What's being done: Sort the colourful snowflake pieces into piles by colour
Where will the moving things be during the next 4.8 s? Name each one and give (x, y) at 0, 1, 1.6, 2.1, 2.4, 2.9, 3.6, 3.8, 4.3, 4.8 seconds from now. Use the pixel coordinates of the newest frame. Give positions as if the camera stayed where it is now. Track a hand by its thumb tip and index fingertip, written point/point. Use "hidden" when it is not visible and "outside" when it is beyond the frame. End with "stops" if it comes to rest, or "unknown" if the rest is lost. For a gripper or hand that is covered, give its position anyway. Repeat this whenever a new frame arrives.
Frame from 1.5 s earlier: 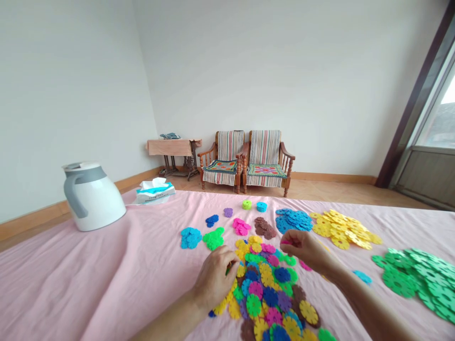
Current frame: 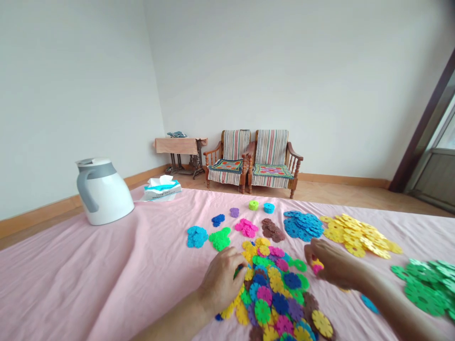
pink snowflake piece: (317, 269) (298, 254) (254, 228) hidden hidden hidden hidden hidden hidden hidden
green snowflake piece: (300, 266) (300, 266) (300, 266) (300, 266) (299, 265) (295, 273) (271, 261) (254, 265) (225, 237) hidden
left hand: (244, 268)/(249, 273) (244, 269)/(249, 273) (244, 273)/(250, 272) (245, 271)/(249, 274) (244, 270)/(248, 273) (245, 270)/(249, 273) (251, 269)/(255, 266) (253, 268)/(253, 273) (224, 242)/(228, 237) (231, 247)/(238, 247)
right hand: (326, 270)/(312, 266) (301, 253)/(300, 256) (258, 227)/(254, 228) (301, 258)/(299, 259) (307, 268)/(301, 264) (304, 281)/(295, 273) (278, 263)/(279, 266) (260, 271)/(260, 272) (276, 249)/(278, 255) (284, 260)/(282, 260)

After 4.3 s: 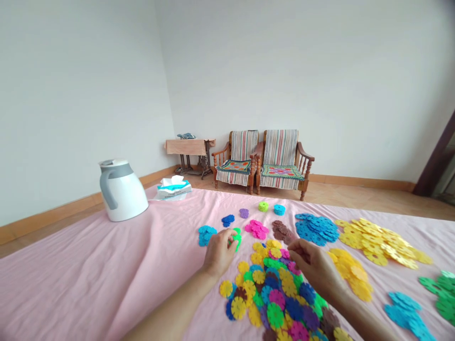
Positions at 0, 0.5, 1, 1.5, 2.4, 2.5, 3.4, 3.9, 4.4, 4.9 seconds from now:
green snowflake piece: hidden hidden hidden hidden hidden hidden (269, 268) (258, 246) (228, 233) hidden
left hand: (235, 242)/(238, 237) (242, 247)/(249, 247) (261, 262)/(272, 261) (270, 266)/(275, 265) (258, 251)/(261, 255) (245, 239)/(249, 243) (264, 275)/(280, 269) (251, 244)/(256, 248) (227, 229)/(228, 231) (267, 260)/(270, 261)
right hand: (289, 252)/(290, 258) (297, 263)/(295, 263) (299, 254)/(294, 254) (299, 254)/(293, 254) (299, 256)/(293, 255) (299, 256)/(293, 255) (298, 256)/(292, 255) (298, 256)/(292, 255) (298, 256)/(292, 256) (304, 254)/(304, 259)

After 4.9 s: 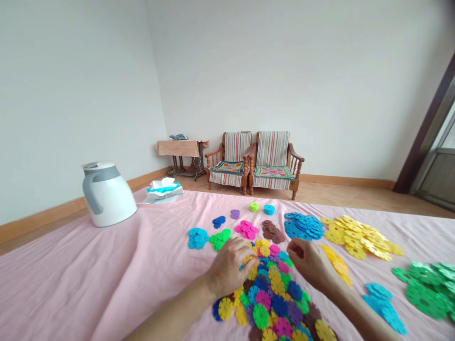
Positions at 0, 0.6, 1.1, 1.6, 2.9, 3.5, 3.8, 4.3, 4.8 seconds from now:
green snowflake piece: hidden hidden (283, 280) (268, 266) (270, 261) (275, 257) (275, 257) (262, 263) (222, 236)
left hand: (254, 260)/(258, 261) (269, 281)/(276, 282) (270, 288)/(276, 289) (262, 269)/(265, 270) (246, 251)/(248, 253) (232, 246)/(232, 252) (219, 244)/(218, 250) (260, 268)/(261, 269) (220, 238)/(221, 238)
right hand: (291, 253)/(291, 258) (291, 270)/(295, 272) (290, 284)/(290, 275) (279, 270)/(276, 269) (276, 261)/(278, 262) (278, 260)/(279, 261) (280, 259)/(278, 260) (265, 263)/(267, 262) (281, 251)/(283, 255)

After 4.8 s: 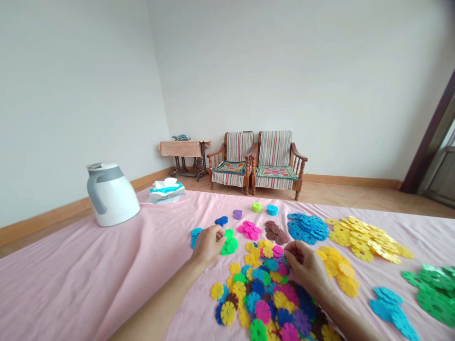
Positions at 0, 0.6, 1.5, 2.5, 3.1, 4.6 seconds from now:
pink snowflake piece: hidden hidden hidden (276, 284) (269, 275) (246, 228)
left hand: (222, 238)/(224, 239) (206, 242)/(214, 234) (234, 247)/(238, 249) (252, 262)/(261, 265) (251, 270)/(261, 274) (241, 230)/(243, 234)
right hand: (285, 253)/(286, 256) (284, 255)/(285, 259) (304, 235)/(304, 238) (283, 262)/(273, 260) (274, 274)/(269, 275) (288, 245)/(287, 252)

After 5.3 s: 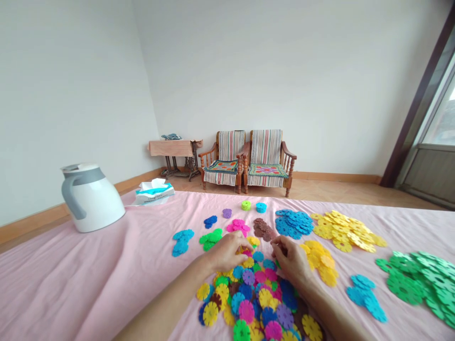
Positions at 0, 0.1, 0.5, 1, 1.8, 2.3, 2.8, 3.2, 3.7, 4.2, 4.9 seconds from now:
pink snowflake piece: (247, 252) (246, 252) (244, 256) (238, 229) hidden hidden hidden hidden hidden hidden hidden
dark blue snowflake piece: hidden hidden hidden (239, 244) (239, 241) (225, 230) (213, 221) (213, 221) (213, 221) (213, 221) hidden
dark blue snowflake piece: hidden hidden hidden hidden hidden hidden hidden hidden hidden (275, 292) (211, 223)
left hand: (247, 259)/(254, 254) (245, 259)/(253, 256) (238, 261)/(251, 258) (235, 236)/(238, 233) (241, 244)/(241, 242) (235, 245)/(238, 251) (209, 218)/(211, 220) (243, 245)/(247, 248) (264, 272)/(271, 273) (285, 310)/(290, 300) (211, 219)/(212, 224)

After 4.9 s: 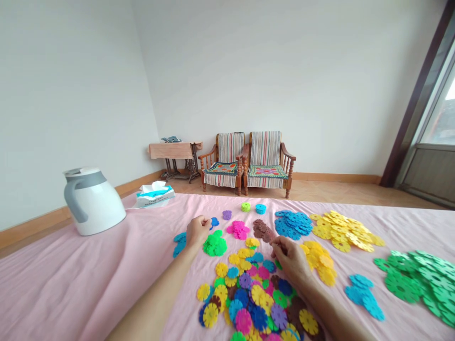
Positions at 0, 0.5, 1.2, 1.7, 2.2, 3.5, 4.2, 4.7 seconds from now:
dark blue snowflake piece: (285, 286) (285, 286) (285, 287) (279, 279) (210, 224) hidden (212, 222) (212, 222)
left hand: (211, 221)/(212, 226) (208, 221)/(211, 218) (286, 289)/(292, 284) (277, 278)/(280, 276) (207, 224)/(208, 222) unknown
right hand: (274, 246)/(271, 248) (273, 246)/(271, 248) (284, 235)/(279, 237) (280, 236)/(278, 239) (278, 237)/(276, 241) (275, 239)/(274, 244) (277, 274)/(281, 274) (276, 270)/(279, 268)

